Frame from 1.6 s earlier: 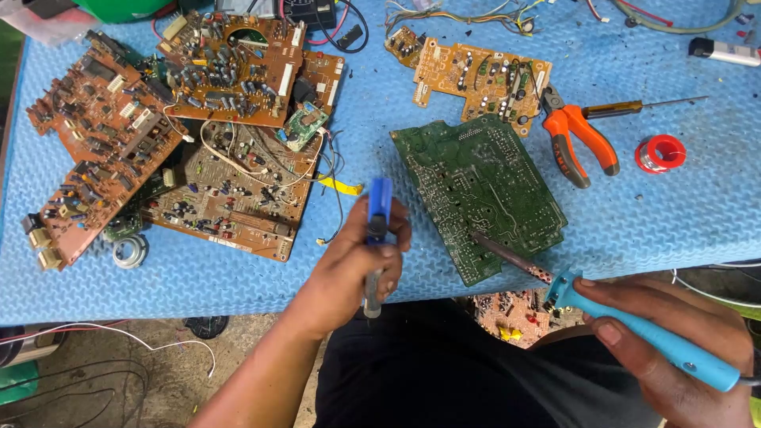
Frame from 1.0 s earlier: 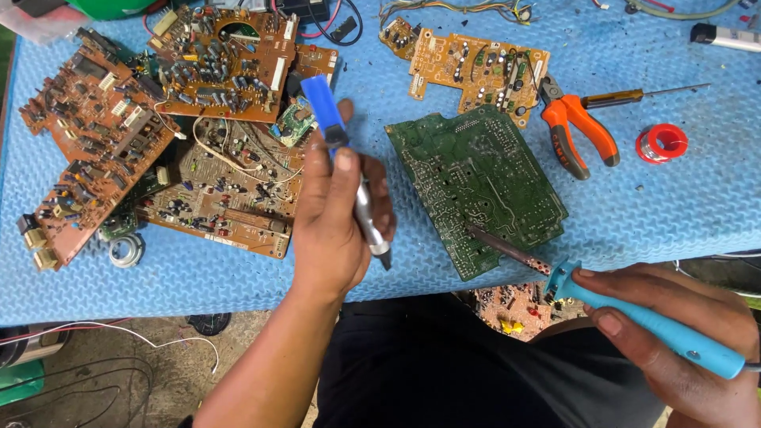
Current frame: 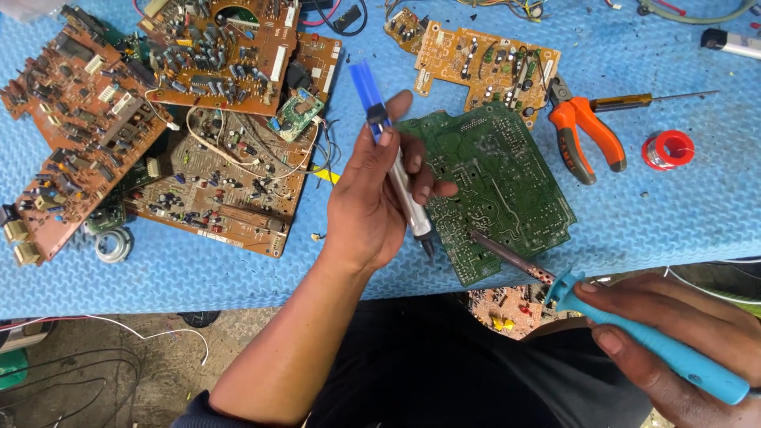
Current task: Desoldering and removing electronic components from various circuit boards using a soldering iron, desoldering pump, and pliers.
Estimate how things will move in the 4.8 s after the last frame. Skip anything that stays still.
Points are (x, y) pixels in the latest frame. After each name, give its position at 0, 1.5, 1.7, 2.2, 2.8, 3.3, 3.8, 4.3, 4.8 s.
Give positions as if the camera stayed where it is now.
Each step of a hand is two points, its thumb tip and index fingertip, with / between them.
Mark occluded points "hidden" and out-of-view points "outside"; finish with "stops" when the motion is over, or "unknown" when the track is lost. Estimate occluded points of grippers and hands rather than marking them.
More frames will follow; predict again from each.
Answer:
light blue soldering iron: (601, 313) (600, 316) (599, 318) (667, 311) (619, 308) (611, 306) stops
blue and silver desoldering pump: (392, 164) (466, 147) (491, 181) (393, 131) (378, 171) (394, 199) stops
left hand: (389, 139)/(407, 100) (489, 151)/(498, 85) (510, 194)/(536, 130) (312, 102)/(414, 141) (356, 118)/(396, 123) (402, 166)/(420, 157) (405, 176)/(419, 156) (391, 167)/(419, 158) (393, 183)/(415, 147)
right hand: (603, 338)/(578, 285) (599, 337)/(578, 292) (598, 339)/(578, 294) (692, 329)/(674, 281) (638, 326)/(628, 284) (626, 320)/(615, 281) (620, 314)/(613, 276) (618, 320)/(603, 280) (615, 319)/(598, 282)

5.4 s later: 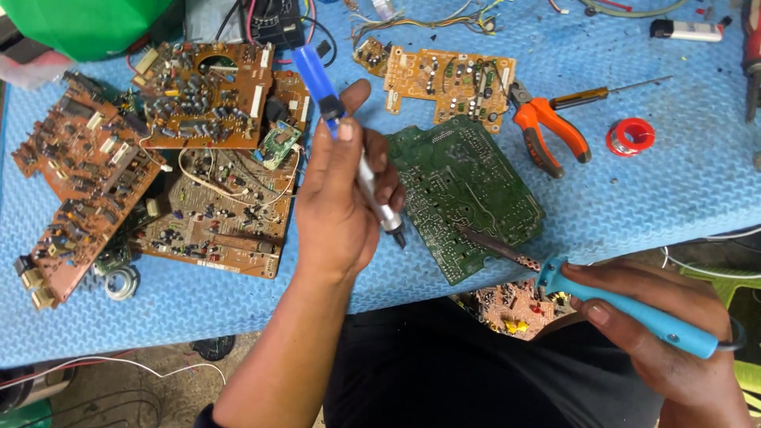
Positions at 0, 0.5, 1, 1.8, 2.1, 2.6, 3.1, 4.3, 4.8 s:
light blue soldering iron: (584, 291) (588, 293) (585, 292) (586, 292) (586, 294) (596, 274) (586, 275) (578, 282) (577, 280)
blue and silver desoldering pump: (354, 155) (421, 131) (435, 137) (461, 146) (487, 164) (348, 109) (350, 112) (372, 117) (371, 120)
left hand: (350, 127)/(363, 91) (431, 105)/(443, 68) (446, 124)/(458, 83) (483, 144)/(497, 97) (509, 166)/(527, 138) (327, 82)/(357, 46) (328, 89)/(367, 54) (365, 115)/(379, 57) (359, 90)/(390, 54)
right hand: (587, 306)/(574, 271) (590, 309)/(573, 272) (589, 311)/(576, 272) (589, 311)/(572, 274) (588, 312)/(573, 273) (612, 282)/(599, 250) (596, 286)/(585, 253) (583, 299)/(562, 262) (583, 299)/(562, 262)

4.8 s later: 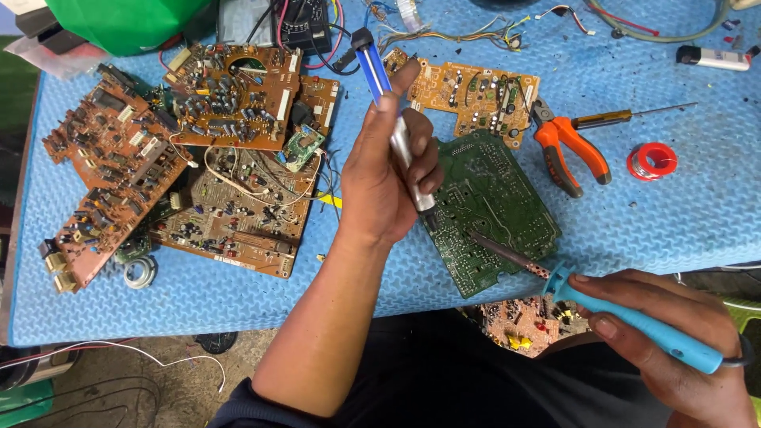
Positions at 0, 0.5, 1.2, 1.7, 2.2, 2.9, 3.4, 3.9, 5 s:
light blue soldering iron: (591, 302) (588, 301) (590, 298) (591, 298) (591, 299) (590, 302) (591, 303) (619, 288) (588, 298)
blue and silver desoldering pump: (396, 131) (352, 139) (410, 132) (423, 137) (426, 137) (438, 144) (472, 156) (365, 110) (353, 128)
left hand: (388, 102)/(418, 67) (319, 95)/(357, 135) (414, 109)/(412, 70) (431, 117)/(433, 81) (432, 119)/(438, 83) (447, 127)/(450, 86) (486, 162)/(504, 117) (337, 84)/(377, 49) (329, 92)/(360, 110)
right hand: (596, 321)/(577, 283) (592, 320)/(577, 283) (592, 318)/(579, 279) (594, 314)/(576, 279) (594, 320)/(579, 282) (592, 322)/(578, 280) (593, 323)/(579, 283) (641, 305)/(629, 263) (593, 310)/(580, 274)

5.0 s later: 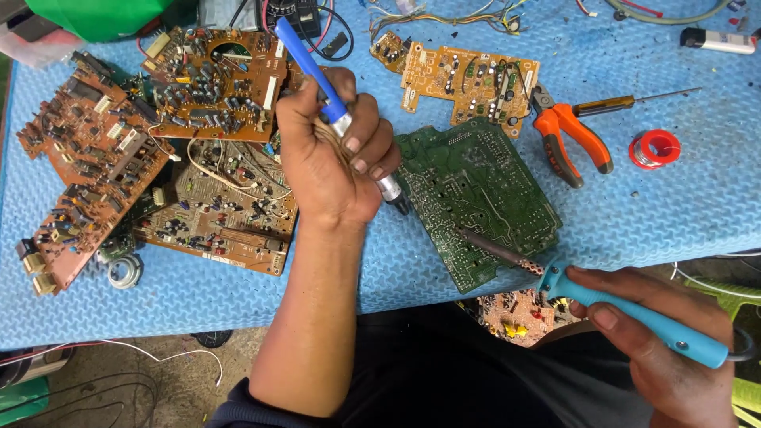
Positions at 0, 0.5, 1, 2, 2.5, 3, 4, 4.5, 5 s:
light blue soldering iron: (587, 296) (584, 296) (582, 299) (582, 301) (580, 301) (579, 299) (579, 297) (577, 296) (759, 292)
blue and silver desoldering pump: (341, 122) (359, 115) (383, 116) (387, 118) (395, 121) (414, 131) (448, 143) (487, 178) (351, 131)
left hand: (314, 83)/(349, 103) (315, 75)/(371, 75) (374, 89)/(382, 68) (383, 88)/(392, 49) (395, 96)/(422, 61) (418, 112)/(440, 84) (463, 144)/(481, 111) (502, 194)/(498, 183) (355, 126)/(370, 77)
right hand: (593, 309)/(580, 271) (584, 310)/(567, 270) (584, 314)/(562, 274) (582, 319)/(561, 277) (584, 320)/(559, 278) (580, 319)/(558, 276) (581, 314)/(559, 272) (582, 315)/(561, 271) outside

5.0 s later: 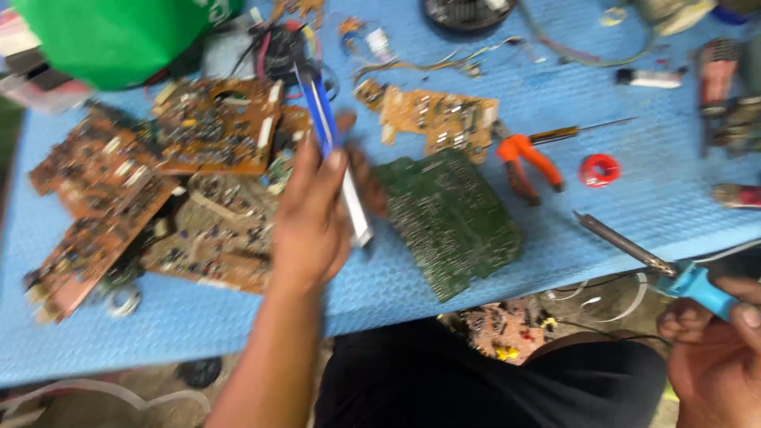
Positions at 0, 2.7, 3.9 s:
blue and silver desoldering pump: (337, 160) (340, 260) (354, 251)
left hand: (340, 156)/(352, 117) (360, 249)/(339, 215) (367, 238)/(349, 203)
right hand: (743, 314)/(719, 285) outside outside

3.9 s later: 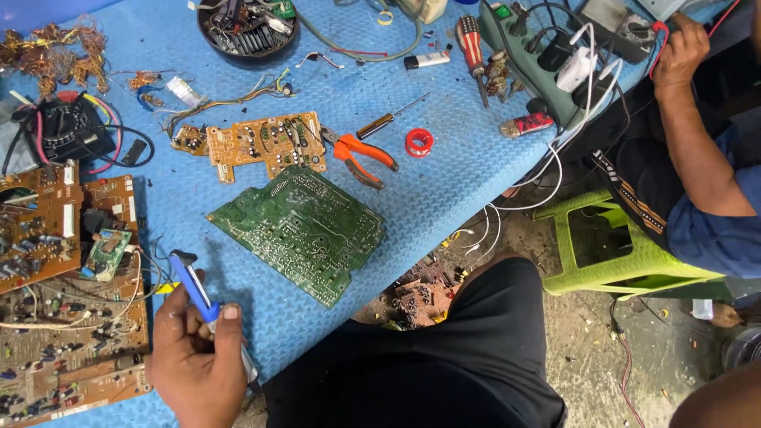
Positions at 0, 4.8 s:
right hand: (692, 21)/(682, 7) outside

